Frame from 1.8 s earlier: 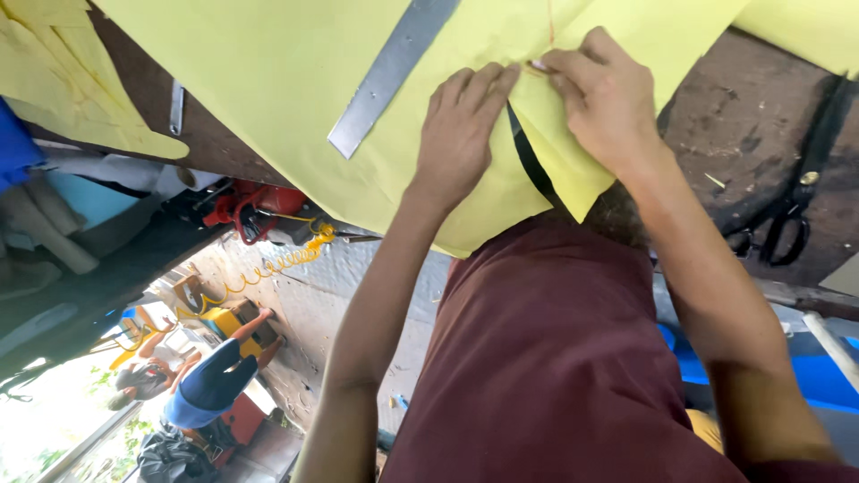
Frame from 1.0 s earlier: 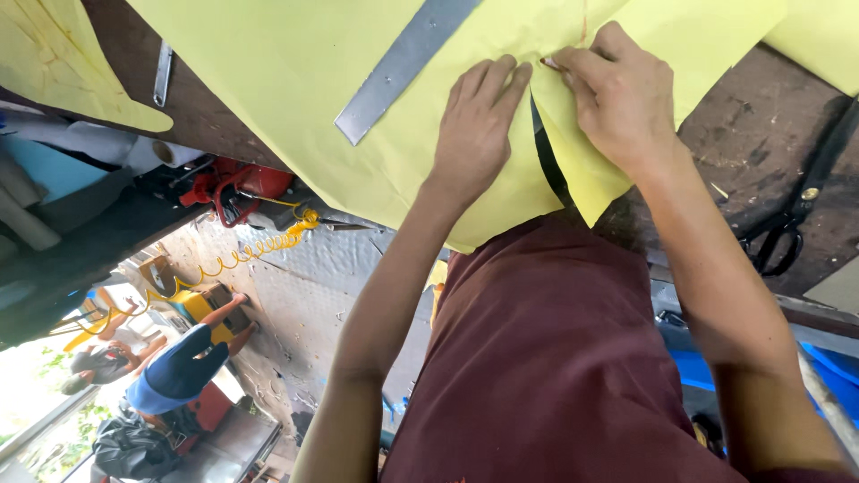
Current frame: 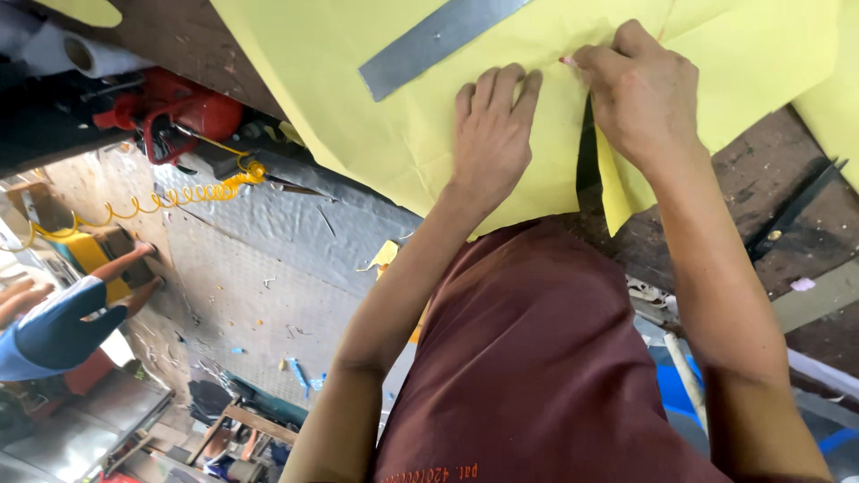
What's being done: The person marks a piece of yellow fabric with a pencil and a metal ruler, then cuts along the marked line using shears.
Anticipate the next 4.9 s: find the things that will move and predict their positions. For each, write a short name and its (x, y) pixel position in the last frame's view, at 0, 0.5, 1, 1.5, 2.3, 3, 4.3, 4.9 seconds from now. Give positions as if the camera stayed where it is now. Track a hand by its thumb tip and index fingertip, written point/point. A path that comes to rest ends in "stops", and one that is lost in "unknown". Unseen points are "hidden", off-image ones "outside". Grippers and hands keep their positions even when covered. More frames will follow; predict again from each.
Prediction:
red pencil with white tip: (569, 60) (558, 54) (526, 61) (514, 62) (465, 77) (602, 36) (597, 72) (532, 67)
left hand: (513, 122)/(533, 73) (499, 124)/(509, 71) (484, 128)/(489, 78) (454, 137)/(452, 86) (444, 139)/(442, 84) (449, 140)/(451, 95) (446, 110)/(444, 112) (544, 14)/(586, 14)
right hand: (589, 71)/(581, 67) (571, 63)/(564, 57) (549, 68)/(540, 64) (522, 65)/(516, 61) (477, 77)/(474, 72) (618, 70)/(578, 49) (580, 120)/(568, 81) (511, 103)/(509, 60)

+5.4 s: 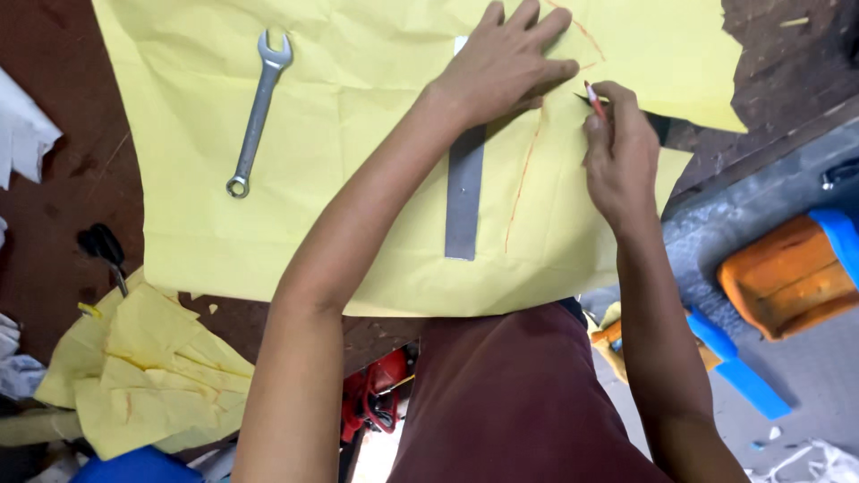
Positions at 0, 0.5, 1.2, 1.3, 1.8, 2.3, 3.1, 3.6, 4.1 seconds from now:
red pencil with white tip: (595, 102) (579, 74) (551, 81) (546, 84) (533, 94) (529, 96) (510, 100) (496, 116) (549, 102)
left hand: (538, 103)/(569, 68) (512, 107)/(534, 80) (512, 115)/(527, 80) (512, 115)/(526, 80) (516, 100)/(534, 80) (524, 105)/(541, 79) (496, 105)/(506, 79) (481, 119)/(496, 77) (472, 114)/(488, 85)
right hand: (591, 122)/(596, 90) (586, 90)/(590, 76) (555, 86)/(559, 78) (550, 92)/(554, 83) (540, 100)/(543, 92) (537, 103)/(537, 99) (520, 112)/(518, 104) (511, 125)/(508, 119) (548, 117)/(543, 104)

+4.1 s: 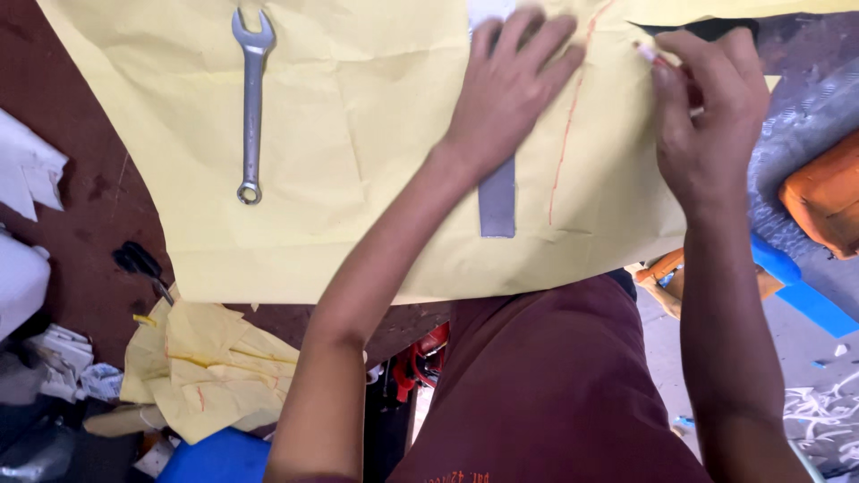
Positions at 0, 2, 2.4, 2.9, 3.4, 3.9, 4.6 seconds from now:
red pencil with white tip: (663, 62) (686, 130) (645, 108) (601, 84) (600, 88) (592, 127) (620, 97)
left hand: (553, 84)/(576, 46) (577, 95)/(584, 21) (583, 92)/(580, 29) unknown
right hand: (659, 81)/(656, 66) (694, 149)/(704, 115) (646, 60)/(635, 48) (634, 92)/(623, 87) (627, 100)/(619, 95) (619, 128)/(605, 126) (665, 108)/(658, 107)

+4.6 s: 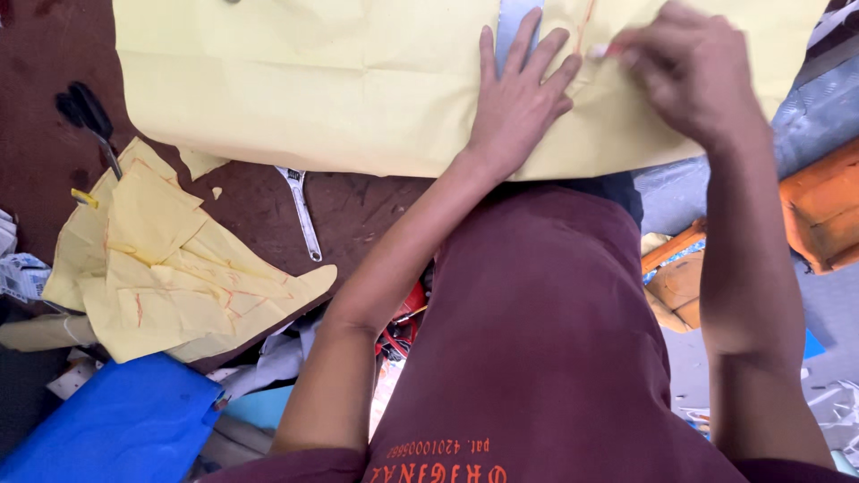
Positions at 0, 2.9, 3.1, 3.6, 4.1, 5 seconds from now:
red pencil with white tip: (607, 50) (583, 222) (772, 232) (557, 77) (554, 86) hidden
large yellow fabric sheet: (403, 67) (545, 170) (597, 121) (566, 126) stops
right hand: (646, 63)/(640, 62) (566, 243)/(571, 234) (809, 274)/(797, 262) (581, 76)/(571, 71) (580, 83)/(564, 81) (628, 57)/(597, 58)

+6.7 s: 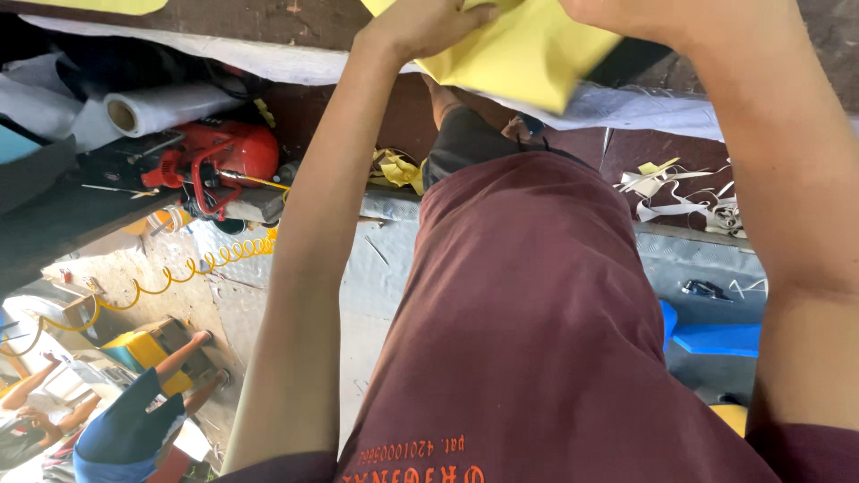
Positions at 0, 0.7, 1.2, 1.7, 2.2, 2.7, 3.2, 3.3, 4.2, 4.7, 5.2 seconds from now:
red pencil with white tip: hidden hidden outside outside outside outside outside outside (682, 44) (619, 21) (599, 81)
large yellow fabric sheet: hidden (547, 40) (547, 40) (547, 40) (547, 40) (547, 40) (547, 40) (547, 40) (547, 40) (549, 43) (531, 32)

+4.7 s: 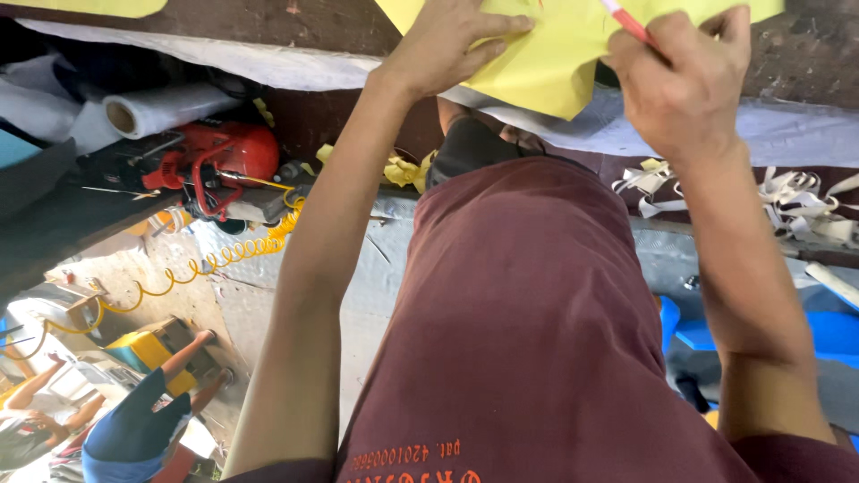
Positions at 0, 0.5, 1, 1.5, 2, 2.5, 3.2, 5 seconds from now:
red pencil with white tip: (628, 23) (606, 83) (591, 125) (576, 139) (515, 1) (634, 149) hidden (578, 50)
large yellow fabric sheet: (557, 47) (538, 35) (573, 52) (556, 50) outside (593, 63) (556, 65) (543, 67)
left hand: (501, 49)/(524, 21) (499, 41)/(514, 14) (494, 23)/(515, 4) (488, 30)/outside outside (540, 23)/outside (516, 40)/outside (508, 40)/(557, 15)
right hand: (637, 55)/(627, 51) outside/(644, 4) (557, 134)/(584, 87) (542, 118)/(546, 108) outside (610, 118)/(610, 113) (612, 21)/(616, 23) (584, 70)/(585, 56)

